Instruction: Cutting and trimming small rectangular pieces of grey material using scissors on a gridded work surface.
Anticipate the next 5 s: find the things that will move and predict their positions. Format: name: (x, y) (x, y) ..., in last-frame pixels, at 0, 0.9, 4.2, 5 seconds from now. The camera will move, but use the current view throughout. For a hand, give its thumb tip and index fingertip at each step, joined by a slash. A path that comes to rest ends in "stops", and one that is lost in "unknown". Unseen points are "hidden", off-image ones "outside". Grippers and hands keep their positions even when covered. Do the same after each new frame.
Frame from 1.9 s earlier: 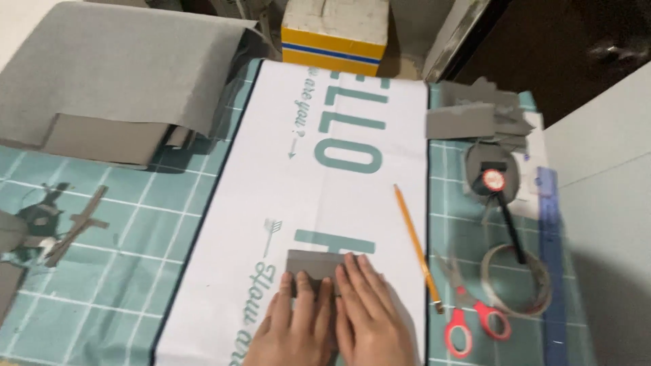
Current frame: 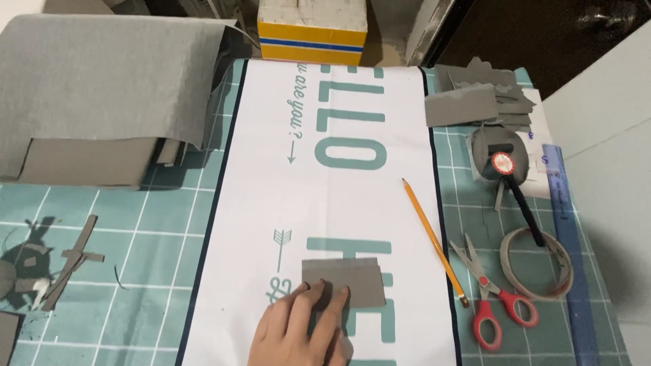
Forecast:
small dark grey rectangular piece: (344, 287) (334, 295) (380, 279) (370, 276)
left hand: (334, 327)/(344, 290) (330, 298)/(319, 256) outside/(268, 355) (378, 291)/(375, 253)

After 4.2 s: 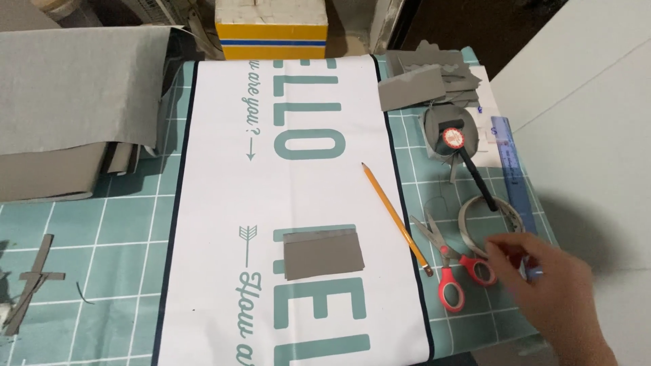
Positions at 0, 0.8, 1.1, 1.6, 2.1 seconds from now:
small dark grey rectangular piece: (323, 257) (330, 259) (313, 244) (227, 246) (214, 255)
roll of tape: (490, 226) (490, 226) (490, 226) (529, 274) (494, 269)
left hand: outside/(217, 341) (342, 273)/(335, 237) (324, 254)/(320, 255) (216, 242)/(218, 223) (169, 138)/(116, 84)
right hand: (494, 254)/(490, 248) (489, 263)/(498, 255) (486, 263)/(486, 254) (596, 233)/(556, 229) (532, 226)/(507, 234)

